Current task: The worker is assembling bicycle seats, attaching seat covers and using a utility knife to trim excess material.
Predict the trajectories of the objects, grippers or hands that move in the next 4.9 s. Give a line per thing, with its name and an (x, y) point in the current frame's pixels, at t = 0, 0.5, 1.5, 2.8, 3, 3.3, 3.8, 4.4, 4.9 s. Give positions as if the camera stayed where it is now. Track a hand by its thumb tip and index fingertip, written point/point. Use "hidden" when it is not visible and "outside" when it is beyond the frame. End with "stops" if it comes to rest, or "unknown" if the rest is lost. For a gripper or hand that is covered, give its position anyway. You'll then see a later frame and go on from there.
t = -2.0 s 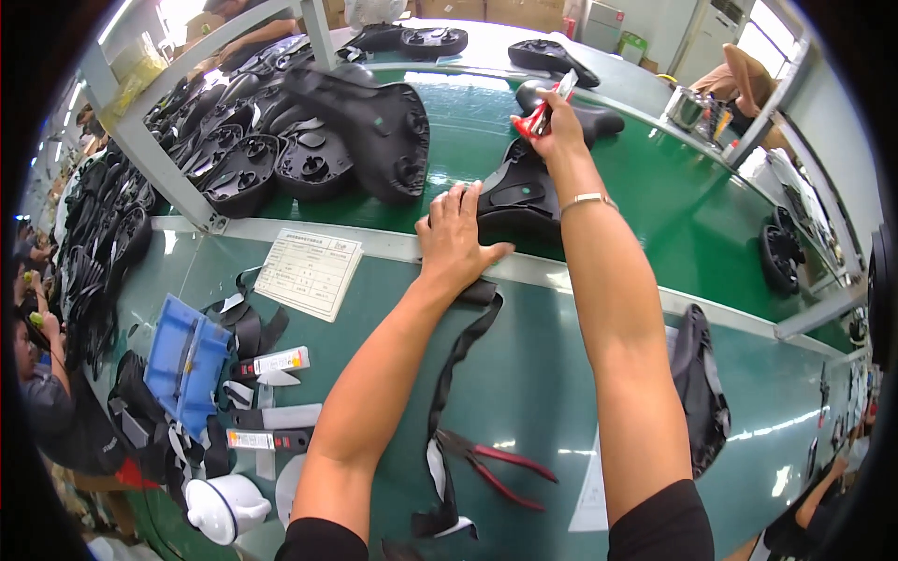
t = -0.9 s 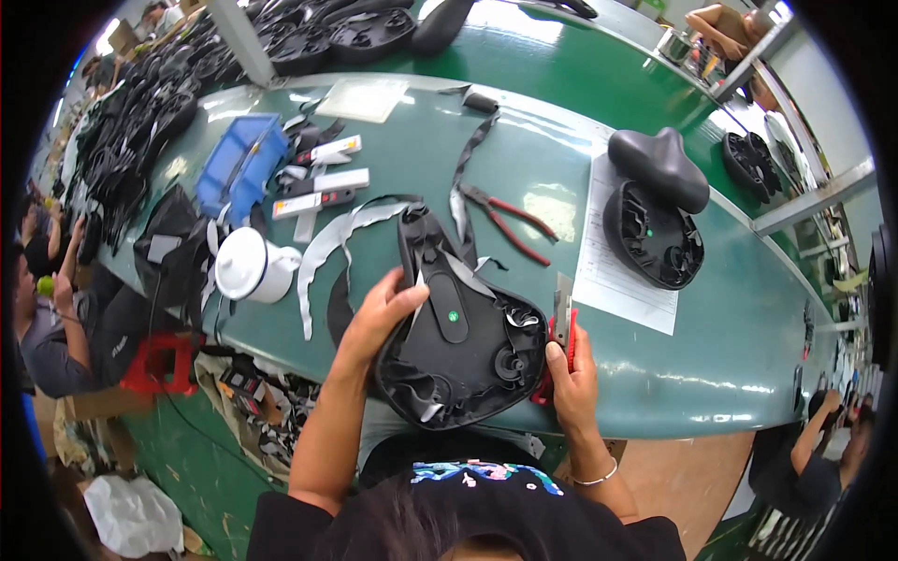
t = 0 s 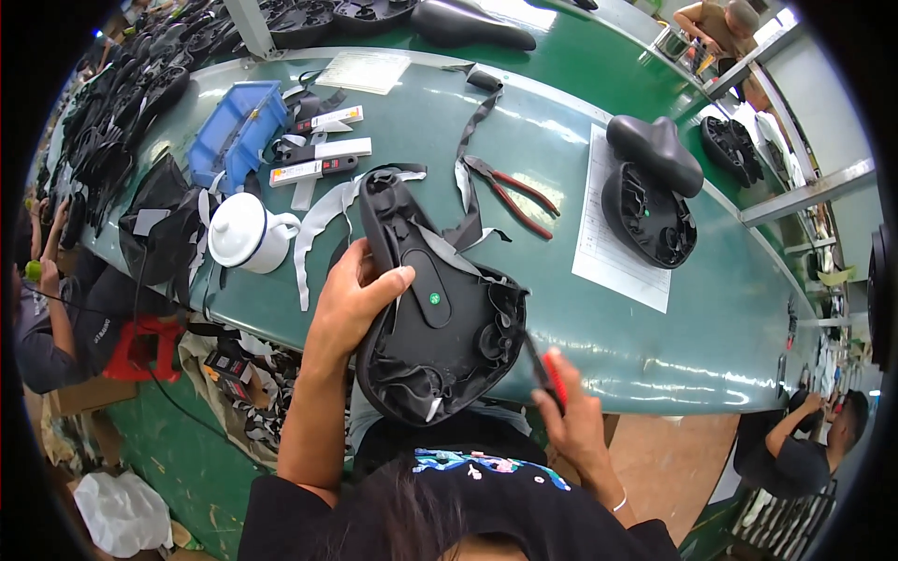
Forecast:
red utility knife: (547, 373) (589, 265) (549, 312) (574, 320) (559, 324) (553, 387) (578, 260) (644, 89) (635, 96)
black bicycle seat: (435, 311) (460, 323) (448, 305) (477, 352) (468, 351) (475, 342) (466, 305) (464, 12) (464, 12)
black bicycle seat: hidden hidden hidden (665, 107) (665, 107) (665, 107) (665, 107) (665, 107) (634, 54)
black and white cover offcut: hidden hidden (438, 218) (520, 283) (504, 291) (402, 198) (326, 176) stops
left hand: (414, 269)/(405, 244) (454, 299)/(432, 258) (468, 243)/(471, 230) (497, 270)/(481, 256) (526, 190)/(521, 210) (249, 141)/(296, 171) (438, 242)/(426, 226) (513, 164)/(510, 161) (519, 169)/(515, 168)
right hand: (544, 389)/(568, 342) (552, 284)/(573, 245) (551, 341)/(561, 293) (581, 345)/(573, 295) (575, 357)/(568, 309) (549, 412)/(567, 367) (534, 285)/(580, 244) (624, 80)/(633, 84) (622, 88)/(632, 91)

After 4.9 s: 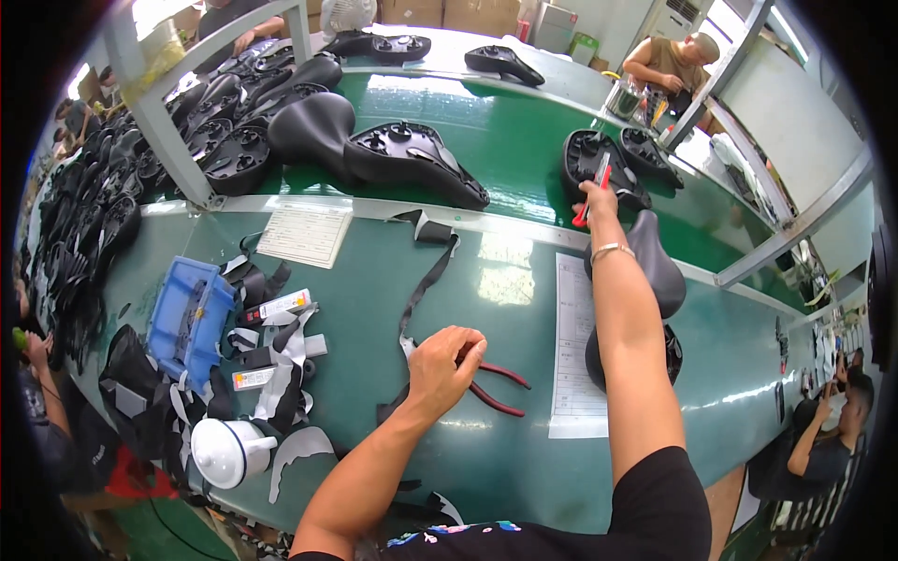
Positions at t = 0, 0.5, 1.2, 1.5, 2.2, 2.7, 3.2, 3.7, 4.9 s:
red utility knife: (593, 189) (563, 409) (520, 501) (561, 500) (547, 490) (526, 476) (530, 444) (549, 501) (532, 529)
black bicycle seat: (595, 165) (466, 444) (438, 504) (425, 521) (434, 508) (443, 490) (470, 475) (470, 498) (364, 89)
black and white cover offcut: hidden hidden hidden hidden (475, 478) (452, 479) (428, 479) (443, 481) (237, 509)
left hand: (482, 345)/(478, 342) (425, 331)/(455, 345) (408, 441)/(405, 428) (383, 479)/(381, 456) (489, 483)/(471, 479) (475, 464)/(453, 466) (365, 473)/(419, 469) (409, 478)/(403, 459) (253, 450)/(227, 433)
right hand: (579, 184)/(590, 182) (551, 422)/(555, 398) (520, 522)/(524, 494) (532, 522)/(554, 482) (542, 500)/(548, 467) (530, 494)/(531, 459) (556, 453)/(533, 427) (570, 518)/(558, 490) (519, 554)/(539, 513)

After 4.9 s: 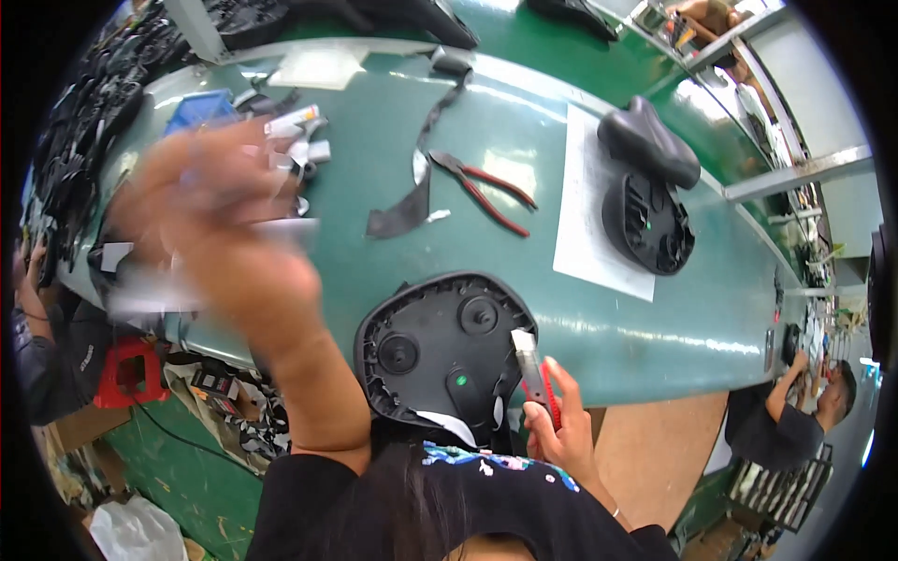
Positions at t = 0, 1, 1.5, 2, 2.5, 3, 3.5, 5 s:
red utility knife: (536, 381) (548, 28) (545, 29) (533, 253) (550, 297) (570, 328) (535, 271) (570, 275)
black bicycle seat: (572, 14) (572, 14) (523, 2) (435, 251) (442, 288) (421, 341) (441, 358) (476, 390)
left hand: (251, 177)/(227, 169) (460, 171)/(455, 162) (457, 160)/(450, 147) (417, 183)/(426, 178) (444, 222)/(437, 200) (374, 280)/(363, 262) (508, 300)/(503, 267) (393, 296)/(444, 343)
right hand: (520, 410)/(545, 365) (535, 17)/(544, 14) (535, 23)/(539, 23) (519, 273)/(520, 242) (556, 324)/(537, 285) (543, 354)/(582, 306) (521, 301)/(549, 237) (570, 295)/(533, 273)

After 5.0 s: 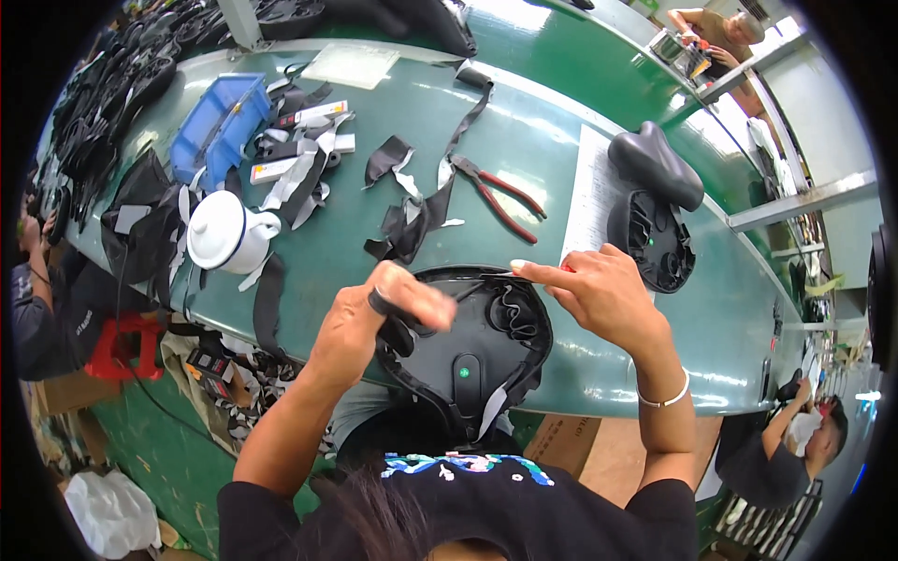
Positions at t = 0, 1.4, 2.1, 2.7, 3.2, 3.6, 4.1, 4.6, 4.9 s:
red utility knife: (558, 272) (569, 292) (674, 191) (456, 348) (521, 320) (538, 307) (561, 354) (528, 271) (540, 322)
black bicycle seat: (655, 165) (655, 165) (650, 160) (486, 231) (413, 285) (420, 277) (404, 329) (408, 337) (420, 334)
black bicycle seat: (466, 344) (481, 323) outside outside hidden hidden hidden hidden hidden
long black cover strip: (457, 133) (457, 133) (458, 137) (384, 319) hidden hidden hidden hidden hidden
black and white cover offcut: (393, 311) (385, 215) (413, 206) hidden hidden hidden hidden hidden hidden
left hand: (389, 273)/(434, 325) (398, 278)/(391, 262) (425, 249)/(414, 224) (323, 333)/(329, 322) (400, 233)/(397, 233) (429, 221)/(426, 223) (375, 290)/(370, 268) (470, 316)/(465, 276) (476, 284)/(463, 289)
right hand: (558, 292)/(523, 269) (532, 320)/(557, 280) (667, 180)/(672, 174) (500, 347)/(489, 326) (526, 338)/(538, 294) (552, 337)/(517, 301) (527, 375)/(566, 322) (511, 298)/(558, 221) (541, 337)/(539, 287)

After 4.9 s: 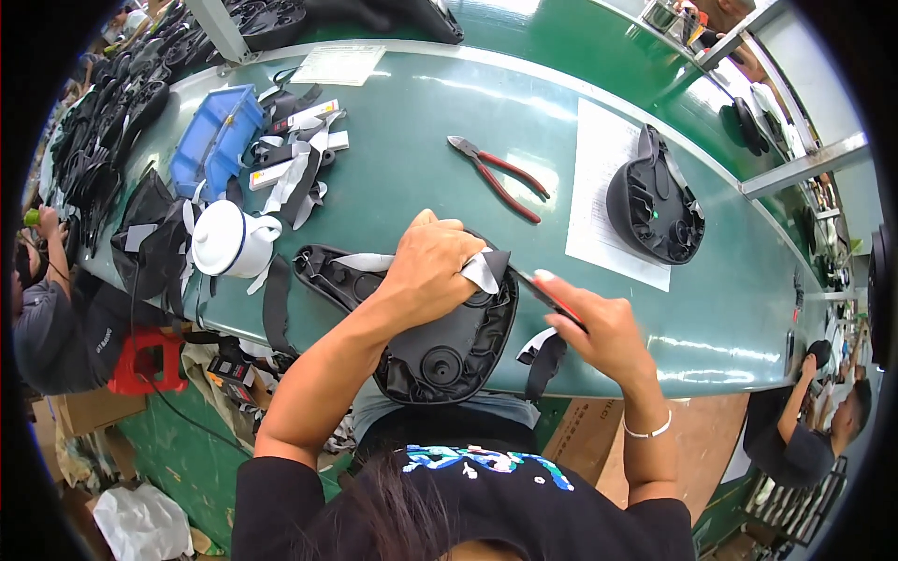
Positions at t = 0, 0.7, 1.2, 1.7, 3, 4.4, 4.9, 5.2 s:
red utility knife: (550, 300) (518, 276) (542, 259) (552, 320) (588, 336) (559, 278) (526, 364) (521, 361)
black bicycle seat: (428, 320) (426, 282) (439, 340) (445, 346) (461, 343) (453, 317) (415, 290) (419, 288)
black and white cover offcut: (485, 269) (459, 184) (357, 279) (469, 289) (453, 217) stops
left hand: (481, 265)/(468, 271) (454, 178)/(426, 184) (277, 243)/(335, 266) (476, 305)/(470, 281) (512, 331)/(504, 312) (373, 250)/(355, 243) (469, 332)/(473, 324) (469, 332)/(471, 322)
right hand: (552, 316)/(546, 264) (530, 313)/(529, 261) (561, 281)/(520, 255) (581, 357)/(563, 312) (583, 361)/(604, 311) (518, 308)/(572, 257) (537, 376)/(538, 331) (543, 384)/(511, 350)

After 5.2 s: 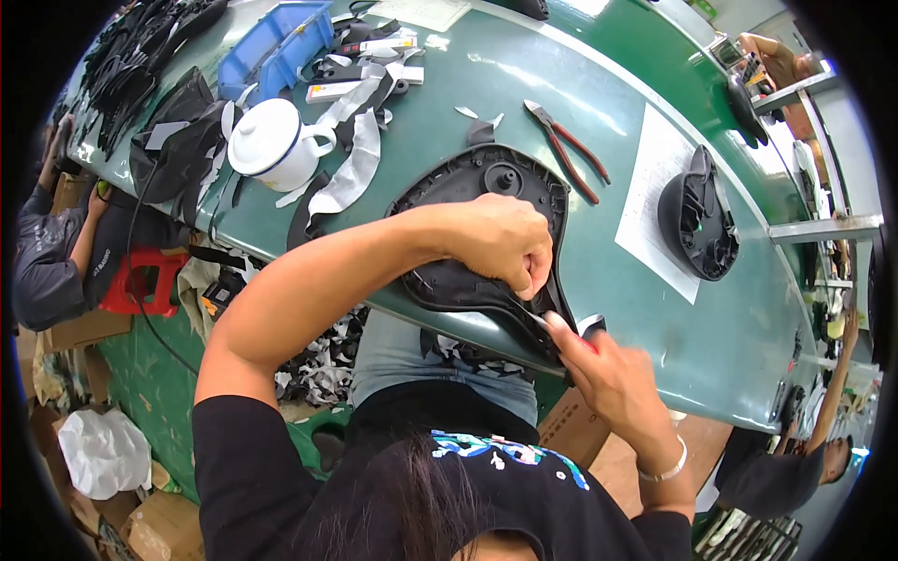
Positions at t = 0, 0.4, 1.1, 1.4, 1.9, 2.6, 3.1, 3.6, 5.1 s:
red utility knife: (558, 337) (597, 296) (497, 127) (486, 136) (505, 138) (497, 127) (486, 124) (489, 125) (610, 70)
red-handled pliers: (564, 143) (564, 143) (564, 143) (546, 139) (576, 155) (567, 142) (557, 137) (554, 147) (550, 87)
black bicycle seat: (484, 236) (478, 245) (562, 16) stops
left hand: (516, 296)/(517, 287) (469, 188)/(429, 185) (517, 107)/(525, 126) (512, 131)/(508, 129) (536, 158)/(530, 148) (509, 120)/(507, 141) (501, 120)/(501, 134) (501, 119)/(499, 140) (582, 131)/(579, 127)
right hand: (574, 365)/(553, 323) (589, 323)/(612, 280) (572, 141)/(580, 113) (547, 160)/(558, 132) (584, 154)/(559, 163) (558, 174)/(569, 173) (553, 173)/(563, 153) (547, 180)/(559, 178) (608, 58)/(597, 63)

